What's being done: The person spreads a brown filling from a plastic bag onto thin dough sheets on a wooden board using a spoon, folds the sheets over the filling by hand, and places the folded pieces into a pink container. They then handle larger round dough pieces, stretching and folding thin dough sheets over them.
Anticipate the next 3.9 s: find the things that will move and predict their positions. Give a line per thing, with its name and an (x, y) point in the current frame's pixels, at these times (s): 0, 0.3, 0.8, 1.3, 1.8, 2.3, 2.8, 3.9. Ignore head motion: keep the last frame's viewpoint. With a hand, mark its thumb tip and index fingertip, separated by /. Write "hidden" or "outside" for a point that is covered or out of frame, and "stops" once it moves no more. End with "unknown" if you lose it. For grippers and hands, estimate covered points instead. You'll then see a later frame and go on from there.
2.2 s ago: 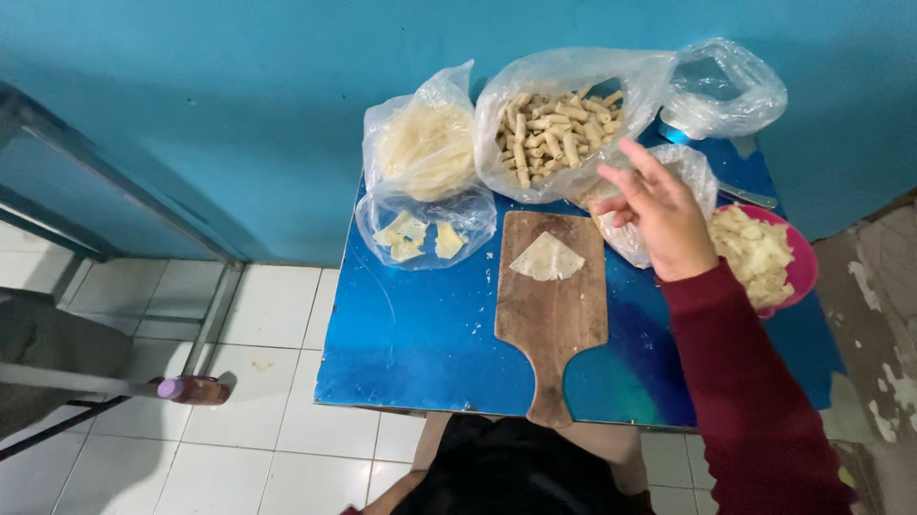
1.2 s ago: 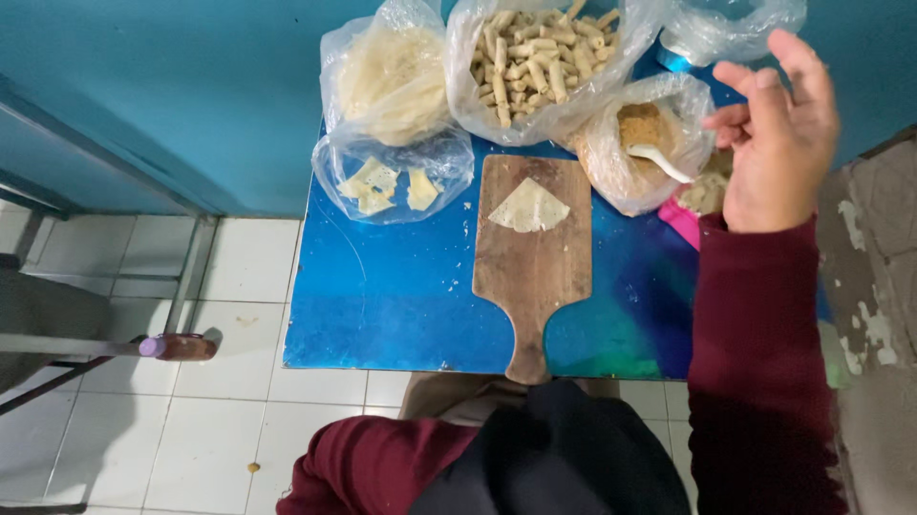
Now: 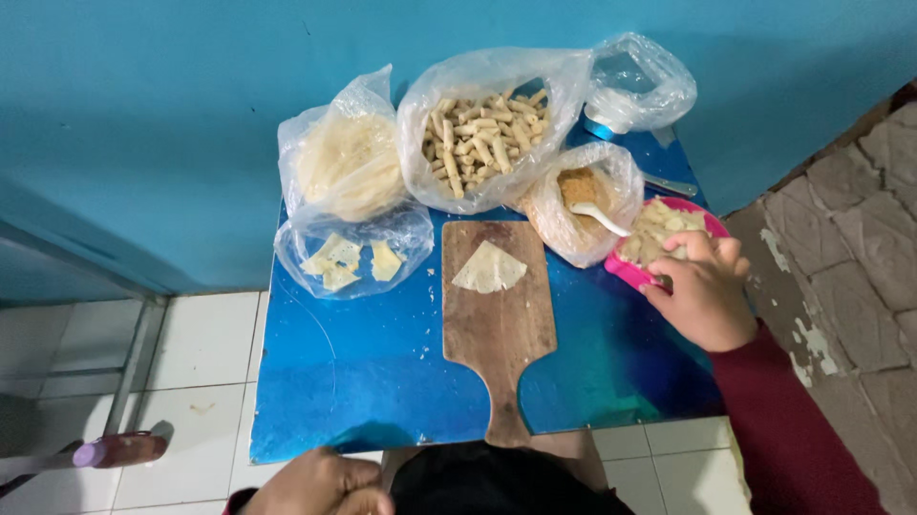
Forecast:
left hand: (390, 488)/(366, 502) (466, 366)/(450, 356) (510, 328)/(491, 283) (510, 331)/(493, 283) (509, 331)/(492, 286) (504, 331)/(489, 287) (493, 326)/(485, 289) (495, 329)/(488, 293)
right hand: (648, 293)/(655, 280) (643, 291)/(667, 274) (535, 269)/(493, 248) (555, 273)/(508, 245) (648, 275)/(638, 227) (648, 330)/(654, 292) (548, 307)/(504, 273) (565, 297)/(541, 284)

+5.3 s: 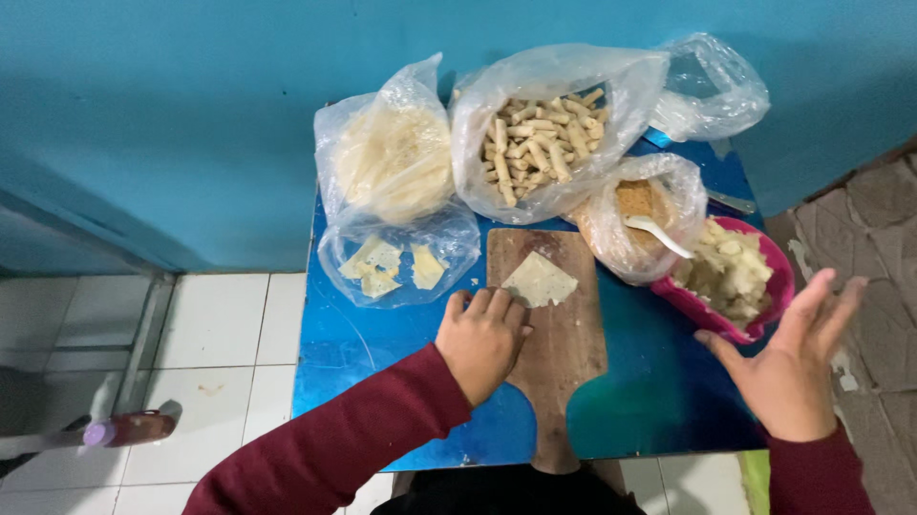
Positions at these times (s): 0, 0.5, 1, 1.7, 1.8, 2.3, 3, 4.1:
white plastic spoon: (658, 233) (658, 233) (647, 210) (658, 215) (660, 215) (646, 237) (563, 284) (664, 220)
left hand: (526, 331)/(518, 309) (509, 317)/(507, 295) (509, 285)/(509, 267) (503, 293)/(495, 279) (502, 293)/(495, 281) (509, 288)/(501, 279) (511, 294)/(508, 279) (527, 296)/(542, 268)
right hand: (702, 337)/(827, 266) (721, 314)/(792, 240) (640, 221)/(641, 204) (681, 201)/(670, 201) (685, 200)/(674, 201) (687, 224)/(670, 225) (587, 298)/(573, 284) (600, 302)/(560, 273)

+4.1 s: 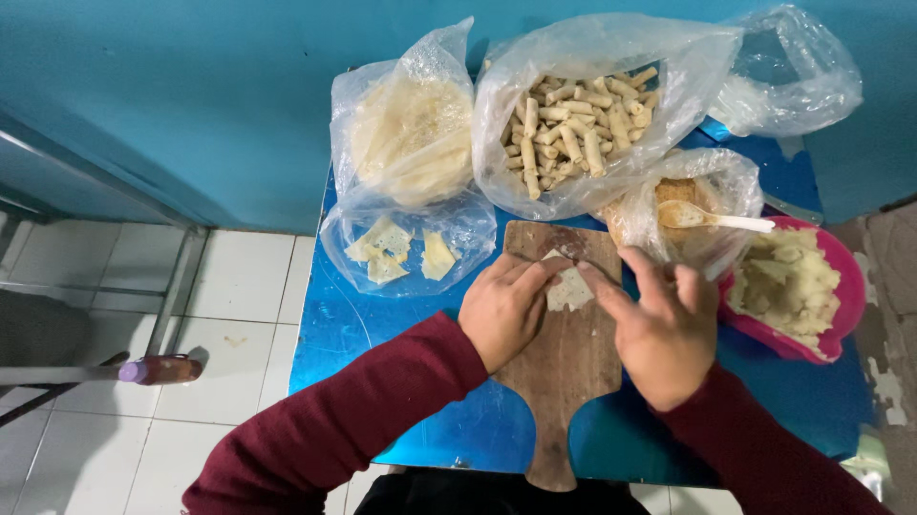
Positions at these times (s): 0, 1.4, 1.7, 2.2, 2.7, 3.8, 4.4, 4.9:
triangular thin dough sheet: (566, 283) (558, 280) (558, 279) (555, 279) (560, 271) (555, 272) (559, 266) (554, 249)
left hand: (548, 290)/(566, 262) (539, 304)/(554, 289) (541, 302)/(559, 279) (552, 312)/(552, 288) (547, 277)/(540, 268) (550, 283)/(550, 272) (548, 274)/(548, 262) (518, 313)/(528, 293)
right hand: (627, 304)/(586, 269) (592, 293)/(594, 278) (587, 295)/(589, 278) (572, 296)/(570, 284) (571, 284)/(578, 280) (570, 284)/(569, 276) (576, 271)/(568, 258) (564, 254)/(563, 239)

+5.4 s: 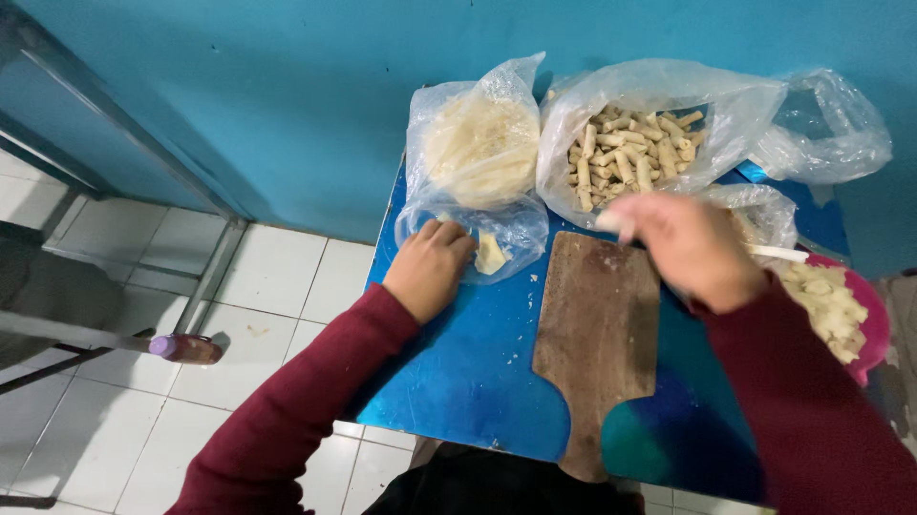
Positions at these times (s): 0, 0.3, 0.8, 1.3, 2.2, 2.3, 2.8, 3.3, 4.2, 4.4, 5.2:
clear plastic bag of round dough sheets: (476, 166) (476, 166) (483, 156) (489, 157) (474, 150) (472, 145) (475, 142) (481, 142) (480, 146) (481, 144) (477, 150)
torn dough scrap: (490, 253) (491, 264) (507, 230) stops
left hand: (462, 260)/(474, 247) (479, 259)/(486, 256) (461, 197)/(474, 158) (458, 164)/(474, 137) (474, 276)/(509, 241) (468, 258)/(503, 218) (480, 203)/(496, 160) (474, 201)/(459, 189) (463, 223)/(476, 194) (459, 208)/(456, 197) (462, 215)/(443, 153)
right hand: (635, 213)/(616, 211) (708, 145)/(680, 137) (673, 243)/(666, 220) (637, 280)/(638, 251) (470, 200)/(484, 145) (464, 174)/(475, 126) (485, 132)/(483, 116) (494, 145)/(479, 123) (506, 141)/(500, 136) (499, 149)/(494, 145) (478, 190)/(470, 159)

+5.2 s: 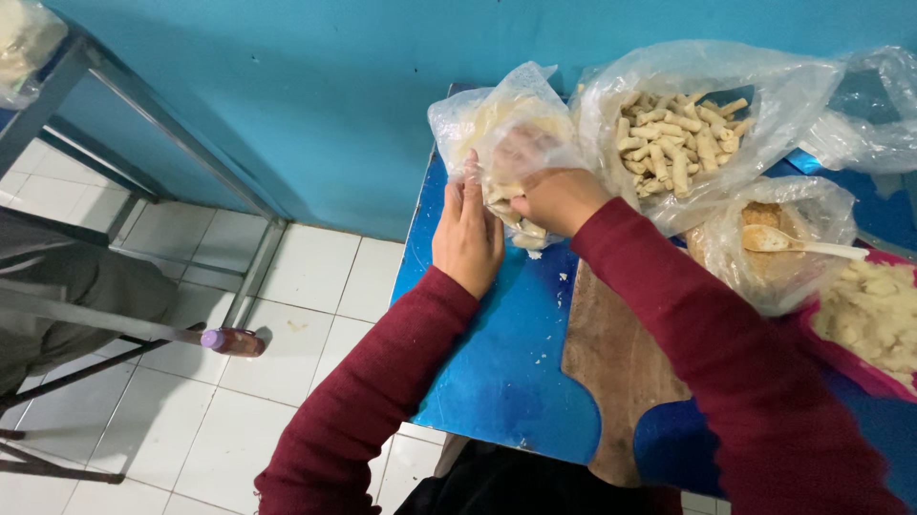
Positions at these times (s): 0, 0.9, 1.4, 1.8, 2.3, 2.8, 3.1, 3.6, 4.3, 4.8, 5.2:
stack of round dough sheets: (510, 193) (516, 184) (725, 225) (615, 333) (618, 334) (609, 337) (613, 337) stops
left hand: (490, 215)/(470, 154) (485, 215)/(483, 177) (491, 227)/(493, 171) (487, 272)/(501, 210) (485, 188)/(516, 151) (521, 309)/(514, 307) (587, 309)/(569, 275) (584, 312)/(562, 283) (506, 234)/(501, 221) (522, 224)/(517, 212) (533, 227)/(531, 211)
right hand: (506, 189)/(498, 158) (540, 189)/(520, 171) (745, 250)/(726, 231) (623, 355)/(613, 298) (657, 306)/(655, 277) (617, 338)/(616, 325) (623, 339)/(625, 326) (648, 346)/(638, 341) outside (906, 67)/(905, 41) (762, 209)/(763, 191)

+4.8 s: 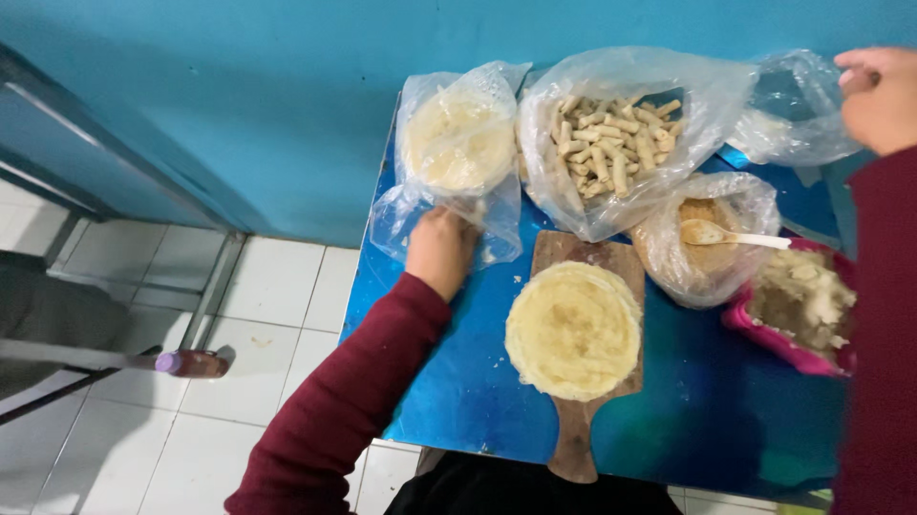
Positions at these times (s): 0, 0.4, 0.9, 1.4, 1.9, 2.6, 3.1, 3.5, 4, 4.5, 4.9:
stack of round dough sheets: (573, 330) (573, 330) (573, 330) (571, 335) (593, 327) (524, 246) (579, 279) (581, 293) (583, 296) (575, 290) (582, 310)
left hand: (477, 225)/(472, 214) (488, 228)/(486, 212) (473, 267)/(491, 256) (562, 304)/(561, 260) (573, 325)/(587, 294) (485, 241)/(514, 222) (545, 324)/(568, 253) (564, 340)/(573, 265) (568, 313)/(579, 270) (554, 300)/(568, 265) (574, 324)/(577, 284)
right hand: (813, 64)/(811, 40) (693, 201)/(694, 184) (579, 312)/(585, 272) (570, 315)/(581, 286) (609, 305)/(609, 275) (532, 449)/(494, 404) (568, 345)/(577, 324) (596, 309)/(595, 304) (567, 327)/(577, 306) (625, 281)/(616, 278) (583, 327)/(580, 316)

